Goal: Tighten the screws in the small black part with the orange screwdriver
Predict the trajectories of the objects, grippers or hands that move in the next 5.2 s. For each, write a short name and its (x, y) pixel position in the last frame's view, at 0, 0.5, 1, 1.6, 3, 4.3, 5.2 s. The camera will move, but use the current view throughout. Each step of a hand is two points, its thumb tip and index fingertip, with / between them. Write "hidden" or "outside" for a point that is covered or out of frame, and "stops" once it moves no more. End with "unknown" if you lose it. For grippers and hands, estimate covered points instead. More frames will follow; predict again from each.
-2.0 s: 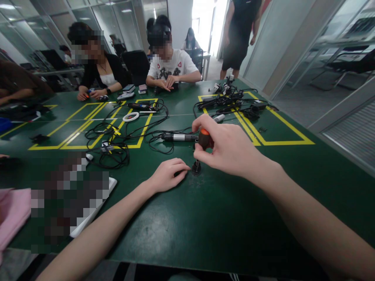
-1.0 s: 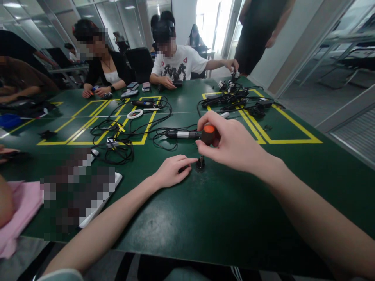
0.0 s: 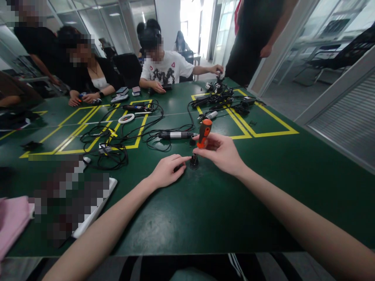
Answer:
right hand: (191, 152)/(193, 144) (194, 150)/(196, 149) (193, 152)/(195, 152) (194, 151)/(196, 153) (199, 148)/(194, 147) (194, 144)/(191, 143) (194, 134)/(194, 133)

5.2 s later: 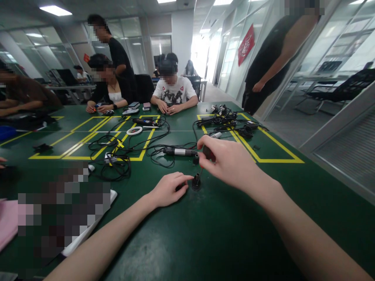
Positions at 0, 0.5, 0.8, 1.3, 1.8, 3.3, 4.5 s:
right hand: (200, 153)/(200, 153) (198, 156)/(187, 141) (205, 162)/(193, 158) (209, 165)/(196, 161) (204, 161)/(195, 154) (200, 157)/(201, 155) (199, 153)/(198, 151)

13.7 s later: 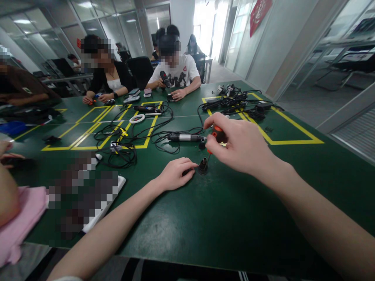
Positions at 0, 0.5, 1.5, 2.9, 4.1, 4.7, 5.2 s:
right hand: (207, 136)/(205, 132) (206, 138)/(205, 134) (202, 137)/(206, 135) (199, 136)/(207, 139) (205, 136)/(202, 135) (200, 137)/(205, 137) (205, 136)/(200, 134)

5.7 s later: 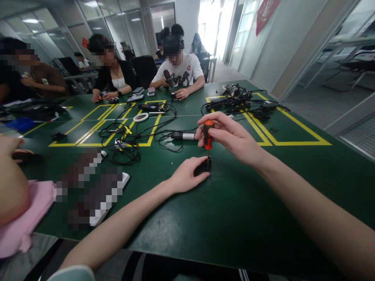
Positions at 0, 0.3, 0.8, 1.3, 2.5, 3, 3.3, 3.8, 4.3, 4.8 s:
orange and black screwdriver: (208, 137) (213, 134) (221, 135) (221, 137) (220, 138) (220, 138) (222, 135) (221, 134) (224, 136) (218, 135)
right hand: (204, 133)/(199, 126) (212, 118)/(206, 128) (222, 108)/(214, 131) (219, 116)/(217, 137) (218, 120)/(220, 134) (216, 123)/(219, 133) (221, 116)/(217, 134) (219, 118)/(220, 133) (223, 113)/(220, 134) (218, 119)/(214, 135)

